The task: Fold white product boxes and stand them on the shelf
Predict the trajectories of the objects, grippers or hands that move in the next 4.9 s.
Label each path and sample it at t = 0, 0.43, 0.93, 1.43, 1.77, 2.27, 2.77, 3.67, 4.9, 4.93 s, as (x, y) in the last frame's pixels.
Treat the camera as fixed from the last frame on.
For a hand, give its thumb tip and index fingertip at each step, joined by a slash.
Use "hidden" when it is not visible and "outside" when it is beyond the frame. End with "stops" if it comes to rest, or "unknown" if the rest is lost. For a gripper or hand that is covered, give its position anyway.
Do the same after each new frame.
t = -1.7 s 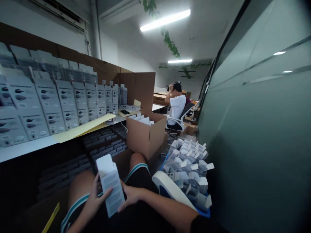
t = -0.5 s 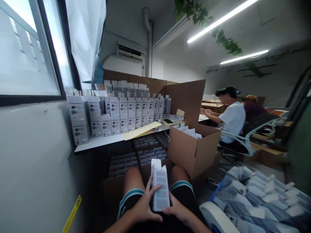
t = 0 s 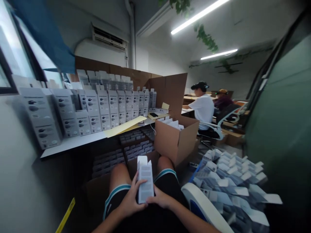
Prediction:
white product box: (145, 181) (144, 181) (145, 180) (144, 180) (145, 181) (146, 182) (148, 182) (146, 186) (143, 187) (143, 187)
left hand: (147, 205)/(146, 182) (146, 200)/(145, 181) (144, 200)/(147, 183) (144, 190)/(133, 168) (145, 194)/(136, 169) (143, 192)/(137, 171) (144, 196)/(140, 175) (142, 187)/(143, 173) (143, 188)/(144, 176) (143, 188)/(144, 176)
right hand: (146, 204)/(142, 181) (146, 208)/(142, 178) (146, 206)/(144, 175) (145, 201)/(148, 174) (145, 201)/(149, 174) (146, 201)/(145, 179) (156, 183)/(154, 164) (154, 176)/(143, 172) (147, 185)/(143, 179) (147, 185)/(143, 179)

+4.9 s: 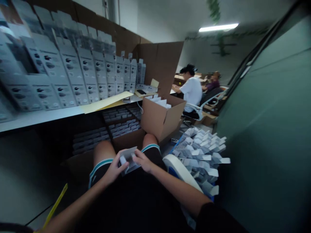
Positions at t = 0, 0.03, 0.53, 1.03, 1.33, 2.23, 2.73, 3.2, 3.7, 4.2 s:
left hand: (129, 161)/(130, 151) (129, 161)/(130, 151) (125, 159)/(130, 152) (125, 156)/(129, 152) (127, 155)/(130, 152) (127, 166)/(124, 149) (131, 162)/(127, 150) (131, 162)/(127, 149) (127, 158)/(126, 148) (130, 160)/(129, 151)

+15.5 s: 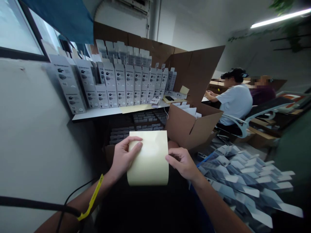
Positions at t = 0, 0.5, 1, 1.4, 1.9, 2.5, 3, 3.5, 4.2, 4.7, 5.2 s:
white product box: (155, 102) (155, 102) (155, 102) (155, 102) (155, 102) (155, 102) (155, 102) (155, 102) (154, 101) (159, 97) (161, 129)
yellow sticker backing sheet: (149, 157) (147, 167) (150, 171) (150, 172) (149, 161) (161, 146) (139, 125) (125, 110) stops
left hand: (141, 143)/(140, 141) (152, 162)/(155, 157) (154, 171)/(155, 171) (152, 168)/(152, 172) (144, 150)/(145, 155) (148, 154)/(146, 159) (119, 129)/(118, 132) (121, 135)/(122, 139) (130, 147)/(130, 152) (132, 148)/(131, 153) (146, 157)/(146, 160)
right hand: (164, 156)/(165, 163) (159, 165)/(166, 173) (157, 174)/(163, 184) (157, 174)/(163, 184) (164, 160)/(171, 169) (181, 135)/(181, 137) (153, 112)/(153, 112) (133, 107)/(132, 113) (155, 104)/(156, 99) (162, 95)/(163, 96) (163, 120)/(166, 125)

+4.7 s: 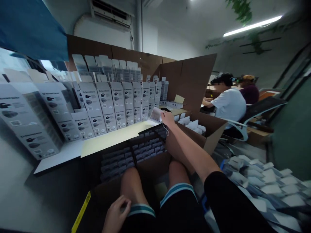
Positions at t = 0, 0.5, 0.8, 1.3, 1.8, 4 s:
white product box: (156, 116) (169, 167) (169, 220) (169, 226) (166, 222) (156, 136)
left hand: (131, 200)/(130, 208) (155, 224)/(155, 226) outside outside outside (161, 154)/(141, 135)
right hand: (160, 113)/(160, 114) (168, 152)/(175, 159) (161, 182)/(167, 188) (181, 195)/(175, 186) outside (171, 155)/(167, 153)

